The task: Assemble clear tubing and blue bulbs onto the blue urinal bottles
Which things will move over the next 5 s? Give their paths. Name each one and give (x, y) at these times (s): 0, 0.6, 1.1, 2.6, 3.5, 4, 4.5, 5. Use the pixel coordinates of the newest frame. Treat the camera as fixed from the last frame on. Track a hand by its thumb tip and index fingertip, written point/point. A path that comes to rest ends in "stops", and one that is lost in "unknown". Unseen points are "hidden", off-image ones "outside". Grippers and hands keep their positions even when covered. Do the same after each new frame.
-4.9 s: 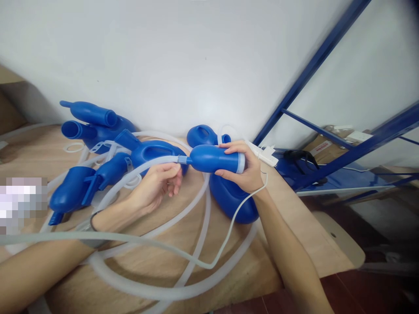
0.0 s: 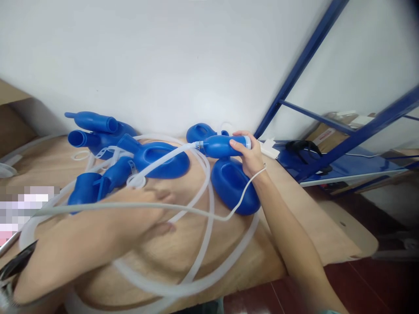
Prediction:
blue bulb with handle and cap: (224, 147) (214, 147) (238, 139) (283, 143) (274, 138) (291, 142) stops
clear corrugated tubing: (167, 290) (234, 279) (246, 282) (296, 270) (308, 278) (321, 263) stops
blue urinal bottle: (234, 186) (234, 186) (236, 185) (265, 165) (262, 166) (280, 166) stops
blue urinal bottle: (200, 133) (200, 133) (200, 133) (200, 133) (200, 133) (200, 133) (200, 133) (224, 152)
white threaded collar: (136, 181) (136, 181) (136, 181) (136, 181) (135, 182) (130, 181) (123, 189) (133, 187)
left hand: (179, 217)/(179, 208) (196, 159)/(192, 146) (226, 145)/(220, 139) (119, 258)/(134, 224) (128, 188)/(138, 187) (136, 188)/(132, 192) (139, 191)/(138, 180) (140, 192)/(131, 197)
right hand: (228, 141)/(234, 135) (244, 135)/(232, 123) (237, 177)/(256, 154) (264, 154)/(293, 138) (272, 154)/(263, 147) (236, 169)/(251, 155) (213, 141)/(225, 131) (205, 161)/(209, 145)

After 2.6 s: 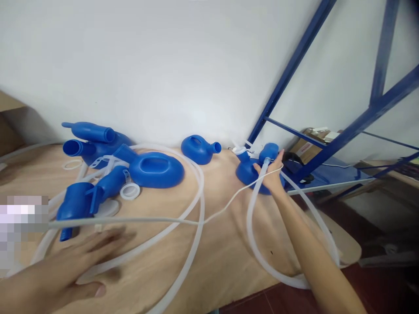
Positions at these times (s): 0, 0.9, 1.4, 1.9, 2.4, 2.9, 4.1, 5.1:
blue bulb with handle and cap: (268, 154) (260, 150) (275, 154) stops
clear corrugated tubing: (288, 279) (298, 286) (292, 246) stops
blue urinal bottle: (254, 174) (252, 175) (266, 175) stops
blue urinal bottle: (198, 149) (198, 149) (198, 149) (198, 149) (216, 162) (227, 175) (219, 183) (218, 183)
white threaded collar: (130, 191) (131, 191) (126, 190) (120, 198) (130, 196) (154, 189) (194, 165) (196, 166)
left hand: (106, 277)/(125, 237) (121, 199)/(131, 197) (131, 198)/(125, 202) (134, 201)/(133, 190) (135, 202)/(125, 207) (155, 198)/(157, 182) (199, 170)/(199, 163) (204, 170)/(206, 156)
right hand: (253, 165)/(277, 151) (260, 164)/(252, 158) (228, 179)/(242, 165) (207, 152)/(217, 143) (199, 171)/(203, 156) (216, 161)/(224, 159) (208, 180)/(206, 167) (208, 180)/(207, 168)

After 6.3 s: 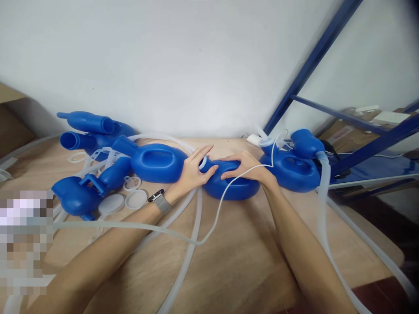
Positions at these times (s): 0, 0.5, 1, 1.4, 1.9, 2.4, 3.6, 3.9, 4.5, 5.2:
blue urinal bottle: (231, 180) (230, 183) (219, 189) stops
blue bulb with handle: (77, 196) (77, 196) (77, 196) (81, 194) (85, 193) (105, 185) (213, 159) (219, 155) (227, 151) (211, 165)
thin white ring: (132, 183) (132, 183) (132, 183) (132, 183) (132, 183) hidden hidden (143, 191) (151, 181) (167, 161)
left hand: (216, 165)/(214, 145) (217, 171)/(211, 142) (122, 180)/(127, 179) (112, 186)/(108, 174) (99, 183)/(97, 176) (135, 192)/(122, 174) unknown
right hand: (219, 176)/(215, 161) (224, 162)/(218, 159) (253, 151)/(246, 141) (237, 153)/(233, 148) (218, 157)/(215, 143) unknown

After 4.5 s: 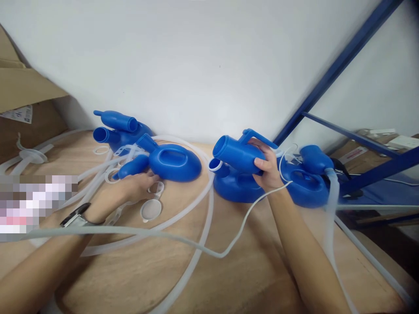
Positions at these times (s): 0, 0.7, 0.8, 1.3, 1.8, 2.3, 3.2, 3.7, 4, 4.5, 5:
blue bulb with handle: (241, 156) (229, 165) (229, 166) (227, 167) (224, 166) (225, 167) (227, 167) (228, 167) (229, 168) stops
thin white ring: (168, 176) (187, 159) (201, 161) (202, 164) (200, 166) (201, 166) (204, 165) (204, 167) (204, 170) stops
right hand: (253, 158)/(241, 140) (237, 171)/(225, 151) (236, 173)/(224, 152) (234, 176)/(224, 155) (232, 177)/(220, 158) (232, 176)/(221, 158) (236, 173)/(223, 156) stops

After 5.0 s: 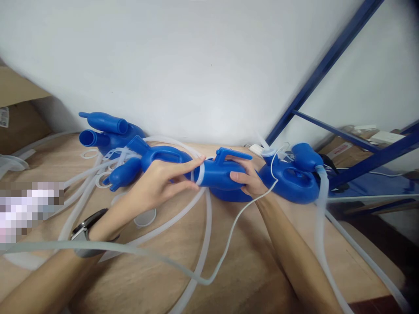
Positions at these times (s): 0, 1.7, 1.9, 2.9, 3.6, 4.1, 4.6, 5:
blue bulb with handle: (223, 174) (220, 169) (220, 170) (205, 182) (211, 174) (213, 175) stops
thin white ring: (199, 174) (195, 165) (196, 166) (180, 180) (188, 169) stops
translucent white round cap: (145, 217) hidden hidden (174, 165) (180, 173) stops
right hand: (229, 174)/(217, 159) (225, 170)/(216, 154) (225, 171)/(215, 155) (212, 184)/(202, 164) (213, 178)/(206, 159) (213, 176)/(205, 158) (214, 177)/(208, 158) (215, 177)/(210, 158)

